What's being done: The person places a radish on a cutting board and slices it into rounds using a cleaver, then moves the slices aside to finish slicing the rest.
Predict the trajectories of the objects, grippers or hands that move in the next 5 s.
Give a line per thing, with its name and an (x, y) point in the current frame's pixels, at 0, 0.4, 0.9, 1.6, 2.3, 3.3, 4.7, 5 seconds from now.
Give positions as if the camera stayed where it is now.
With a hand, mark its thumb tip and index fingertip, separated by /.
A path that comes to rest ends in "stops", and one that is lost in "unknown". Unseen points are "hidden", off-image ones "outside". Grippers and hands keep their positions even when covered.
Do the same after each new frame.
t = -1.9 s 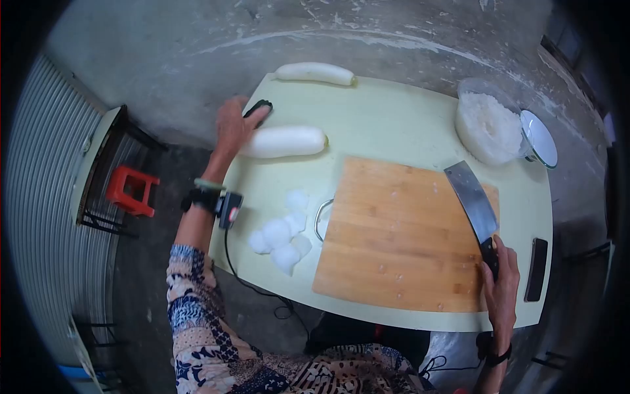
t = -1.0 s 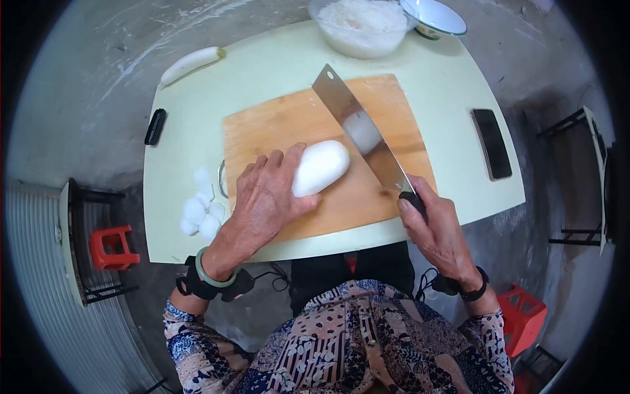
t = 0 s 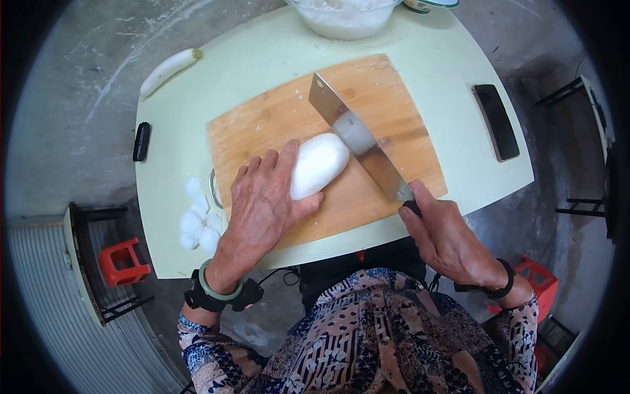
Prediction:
large peeled white radish: (295, 181) (297, 183) (291, 173) (288, 173) (286, 180) (304, 182) (302, 172) (307, 174)
steel cleaver with black handle: (364, 146) (339, 127) (349, 126) (389, 120) (419, 137) (421, 135) (394, 149) (359, 123)
left hand: (314, 199)/(292, 149) (310, 197)/(290, 146) (316, 196)/(294, 150) (311, 190)/(296, 142) (261, 79)/(272, 67) (297, 207)/(337, 190) (336, 181)/(323, 134) (340, 182)/(334, 136)
right hand: (406, 214)/(407, 190) (379, 201)/(376, 156) (386, 179)/(388, 169) (416, 166)/(403, 164) (433, 172)/(424, 175) (434, 170)/(422, 165) (428, 212)/(430, 197) (389, 171)/(393, 156)

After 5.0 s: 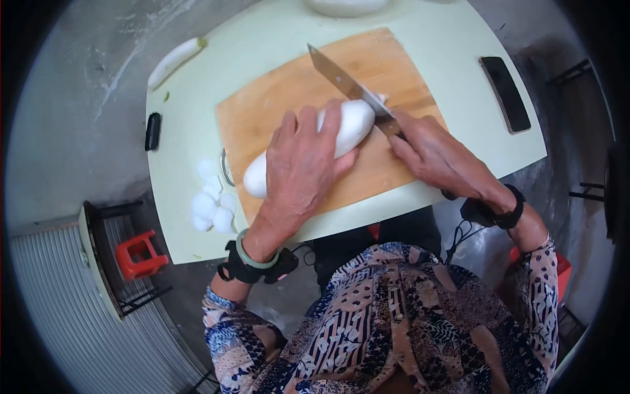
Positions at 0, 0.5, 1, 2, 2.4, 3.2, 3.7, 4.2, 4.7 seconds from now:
large peeled white radish: (310, 148) (313, 144) (288, 155) (288, 155) (288, 155) (309, 146) (321, 144) (317, 147) (303, 156)
steel cleaver with black handle: (361, 95) (447, 99) (439, 113) (444, 99) (452, 105) (417, 111) (352, 135) (353, 133) (411, 112)
left hand: (346, 156)/(336, 108) (377, 123)/(349, 80) (287, 55)/(287, 52) (221, 153)/(227, 137) (229, 152)/(237, 139) (311, 183)/(277, 129) (340, 169)/(304, 133) (336, 175)/(300, 138) (311, 192)/(281, 145)
right hand: (396, 142)/(399, 127) (458, 140)/(446, 130) (452, 153)/(445, 157) (456, 145)/(453, 130) (459, 154)/(458, 137) (453, 170)/(444, 136) (426, 200)/(385, 138) (435, 206)/(378, 134) (468, 176)/(448, 100)

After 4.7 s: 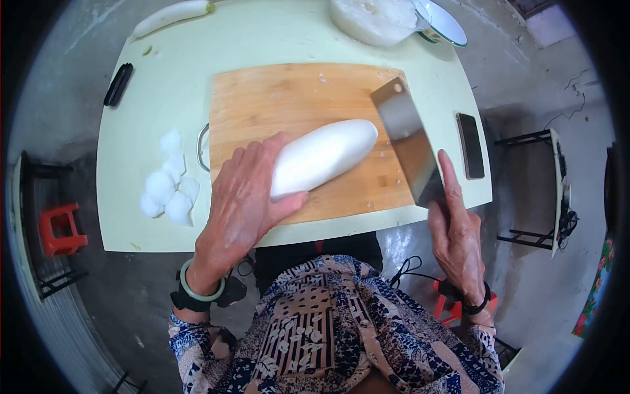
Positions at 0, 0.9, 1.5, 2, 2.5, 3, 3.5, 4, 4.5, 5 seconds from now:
steel cleaver with black handle: (413, 150) (399, 158) (387, 136) (381, 132) (395, 153) (377, 116) (386, 105) (393, 148) (368, 96) (391, 123)
left hand: (301, 197)/(286, 143) (357, 145)/(335, 134) (359, 147)/(336, 134) (361, 148)/(337, 139) (357, 143)/(336, 134) (360, 142)/(340, 129) (362, 146)/(337, 134) (360, 140)/(333, 132) stops
right hand: (444, 208)/(449, 150) (431, 224)/(430, 168) (424, 200)/(417, 142) (412, 193)/(405, 131) (432, 216)/(426, 158) (411, 175)/(404, 119) (401, 153)/(407, 100) (418, 209)/(426, 151) (385, 150)/(393, 90) (411, 174)/(414, 120)

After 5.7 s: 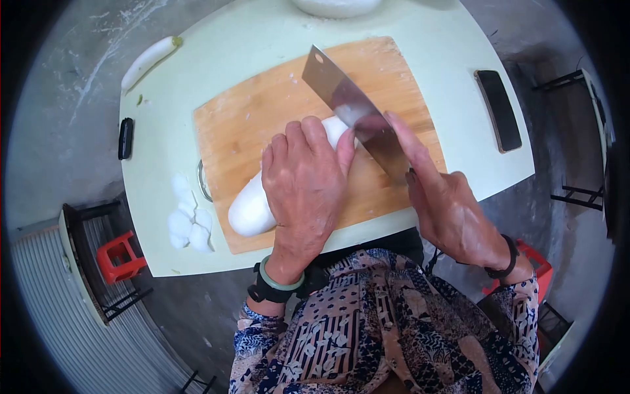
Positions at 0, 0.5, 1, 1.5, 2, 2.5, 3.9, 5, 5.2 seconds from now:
large peeled white radish: (290, 175) (293, 175) (293, 175) (287, 179) (251, 217) (256, 222) (289, 182) stops
steel cleaver with black handle: (364, 120) (354, 101) (394, 133) (407, 135) (416, 137) (427, 133) (378, 172) (352, 107) (400, 111)
left hand: (347, 138)/(316, 144) (348, 137)/(314, 142) (350, 157)/(314, 126) (325, 191)/(287, 140) (276, 271)/(244, 174) (280, 278)/(247, 182) (335, 157)/(305, 142) (346, 175)/(310, 144) (337, 181)/(310, 140)
right hand: (421, 186)/(399, 113) (394, 149)/(374, 96) (435, 191)/(421, 132) (444, 188)/(437, 131) (448, 191)/(443, 136) (455, 186)/(452, 135) (415, 252)/(414, 210) (394, 166)/(394, 151) (433, 166)/(433, 156)

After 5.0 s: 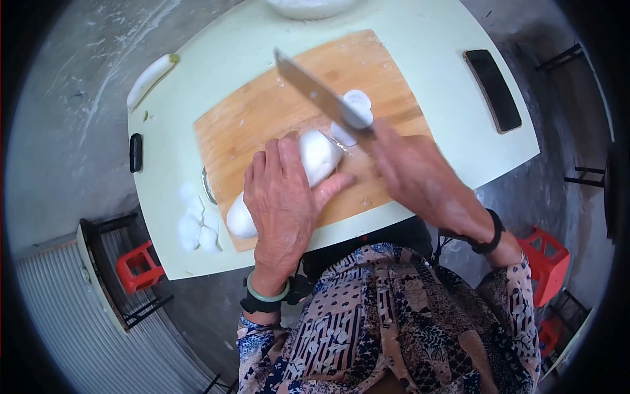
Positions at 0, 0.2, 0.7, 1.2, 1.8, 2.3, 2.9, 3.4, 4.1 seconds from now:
large peeled white radish: (285, 183) (284, 183) (275, 195) (245, 231) (255, 216) (275, 185) (271, 178) stops
steel cleaver with black handle: (330, 103) (374, 101) (377, 120) (361, 133) (385, 121) (414, 120) (411, 124) stops
thin round radish slice: (343, 133) (343, 133) (343, 133) (343, 133) (343, 133) (343, 133) (344, 129) (307, 93) (284, 96)
left hand: (332, 170)/(293, 143) (326, 177)/(294, 139) (305, 215)/(258, 165) (279, 268)/(233, 201) (289, 248)/(241, 182) (317, 183)/(298, 137) (346, 148)/(332, 130) (292, 96)/(283, 107) (269, 101)/(264, 95)
right hand: (377, 157)/(377, 142) (414, 153)/(415, 142) (410, 167)/(419, 166) (397, 175)/(403, 172) (415, 170)/(418, 165) (434, 176)/(432, 165) (428, 168)/(422, 158) (427, 171)/(424, 162) (425, 172)/(419, 158)

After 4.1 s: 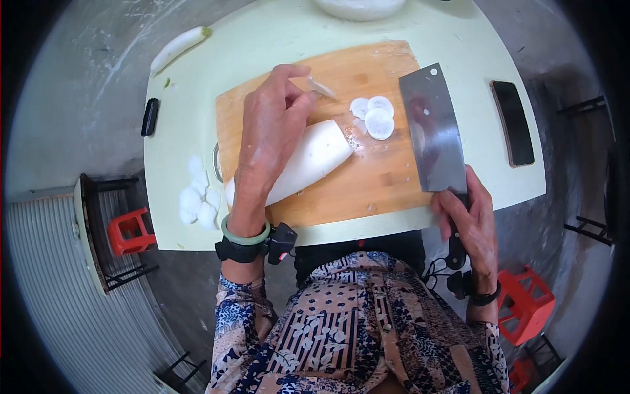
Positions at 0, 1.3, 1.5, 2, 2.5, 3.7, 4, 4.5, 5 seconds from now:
large peeled white radish: (291, 165) (271, 182) (291, 171) (288, 170) (286, 177) (288, 170) (293, 169) stops
steel cleaver with black handle: (437, 142) (397, 125) (387, 132) (376, 147) (382, 154) (380, 129) (378, 151) (356, 124) (328, 108)
thin round radish slice: (321, 89) hidden hidden (372, 85) stops
left hand: (307, 91)/(302, 84) (278, 210)/(246, 164) (298, 199)/(271, 148) (334, 154)/(308, 125) (339, 147)/(310, 142) (340, 157)/(310, 132) (338, 148)/(309, 131) (342, 146)/(307, 140) (337, 142)/(307, 131)
right hand: (442, 191)/(439, 177) (427, 186)/(421, 157) (421, 208)/(418, 173) (411, 223)/(409, 190) (419, 224)/(415, 204) (418, 202)/(420, 182) (419, 227)/(420, 199) (395, 201)/(396, 165) (366, 159)/(372, 149)

